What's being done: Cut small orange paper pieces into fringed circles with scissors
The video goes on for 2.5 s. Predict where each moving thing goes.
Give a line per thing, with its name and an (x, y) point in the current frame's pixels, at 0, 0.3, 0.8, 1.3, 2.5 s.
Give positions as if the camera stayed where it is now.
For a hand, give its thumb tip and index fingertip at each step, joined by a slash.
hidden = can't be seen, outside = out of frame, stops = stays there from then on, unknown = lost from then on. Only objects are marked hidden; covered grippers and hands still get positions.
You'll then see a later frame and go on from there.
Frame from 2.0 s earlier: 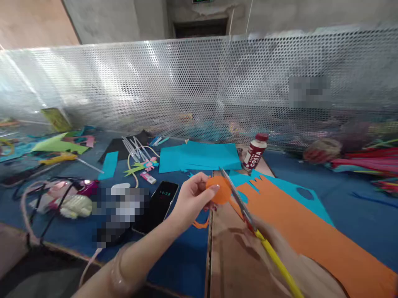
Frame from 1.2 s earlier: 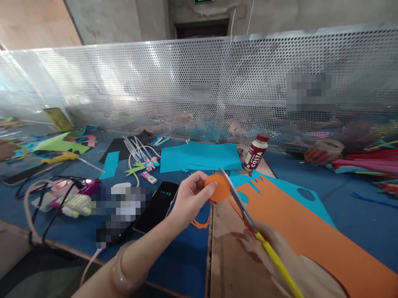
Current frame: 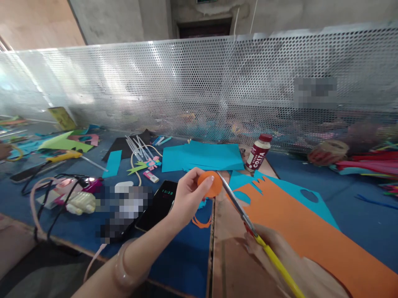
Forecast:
yellow-handled scissors: (251, 229) (253, 225) (256, 220) (259, 214) (254, 228)
small orange paper circle: (210, 185) (209, 184) (210, 185) (215, 185) (220, 192)
left hand: (213, 177)/(208, 185) (212, 176)/(207, 184) (212, 177)/(207, 185) (221, 180)/(214, 186) (225, 188)/(227, 203)

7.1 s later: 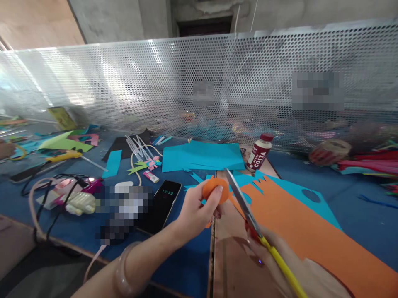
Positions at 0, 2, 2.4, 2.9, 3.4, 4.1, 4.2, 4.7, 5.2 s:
yellow-handled scissors: (256, 229) (252, 213) (244, 209) (199, 185) (213, 170) (218, 180) (218, 181) (227, 177) (265, 189)
small orange paper circle: (216, 190) (199, 185) (191, 210) (177, 202) (181, 196) (204, 205) (204, 206) (195, 182) (216, 167)
blue fringed paper ring: hidden (198, 200) (198, 200) (198, 200) (198, 194) (204, 208) (204, 209) (225, 212) (225, 212)
left hand: (222, 186)/(224, 196) (201, 189)/(200, 177) (193, 204)/(193, 207) (178, 195)/(178, 200) (179, 192)/(184, 190) (197, 200)/(203, 200) (197, 201)/(202, 200) (195, 181)/(192, 184) (215, 169)/(211, 170)
right hand: (239, 236)/(242, 245) (243, 222)/(241, 221) (237, 216)/(236, 214) (199, 189)/(201, 188) (203, 187)/(208, 181) (209, 197)/(214, 189) (210, 198)/(215, 190) (218, 185)/(224, 185) (255, 204)/(249, 192)

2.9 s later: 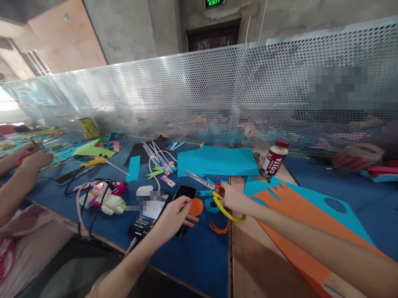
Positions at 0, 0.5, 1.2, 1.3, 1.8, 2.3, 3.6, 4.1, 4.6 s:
yellow-handled scissors: (213, 190) (229, 178) (234, 188) (234, 189) (243, 185) (282, 198) (267, 218) (286, 224) (276, 238)
small orange paper circle: (195, 207) (199, 201) (222, 212) (222, 213) (212, 190) (232, 175) (269, 249) (239, 192) (248, 200)
blue fringed paper ring: (212, 204) (215, 201) (224, 217) (225, 219) (248, 227) stops
left hand: (196, 201)/(196, 205) (197, 198)/(201, 196) (216, 207)/(220, 207) (216, 207)/(219, 207) (213, 189)/(210, 191) (231, 178)/(227, 177) (269, 250)/(263, 241) (248, 198)/(241, 191) (252, 200)/(245, 205)
right hand: (213, 194)/(216, 194) (220, 193)/(224, 188) (226, 204)/(231, 196) (227, 205)/(231, 197) (234, 192)/(239, 192) (273, 213)/(266, 200) (261, 250)/(258, 212) (269, 228)/(265, 220) (262, 241)/(252, 221)

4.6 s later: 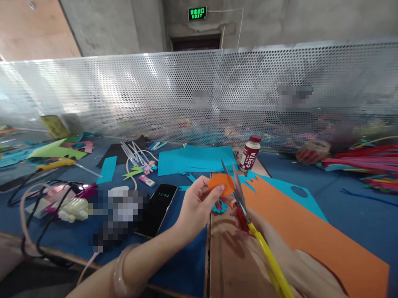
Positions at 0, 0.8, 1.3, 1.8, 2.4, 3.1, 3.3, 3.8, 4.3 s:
yellow-handled scissors: (248, 220) (248, 224) (248, 224) (248, 226) (247, 228) stops
small orange paper circle: (221, 185) (222, 187) (222, 188) (220, 186) (216, 184) (214, 183) (212, 183) (206, 179) (207, 174)
left hand: (225, 184)/(219, 191) (227, 188)/(220, 193) (230, 188)/(220, 194) (225, 185)/(218, 193) (221, 182)/(213, 190) (214, 179)/(210, 188) (211, 177)/(209, 187) (206, 173)/(205, 180) (215, 178)/(212, 175)
right hand: (236, 226)/(228, 209) (230, 238)/(227, 220) (233, 237)/(239, 233) unknown

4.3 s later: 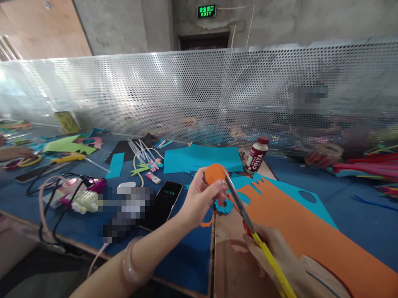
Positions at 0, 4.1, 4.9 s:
left hand: (223, 179)/(219, 175) (224, 182)/(222, 204) (219, 178)/(222, 200)

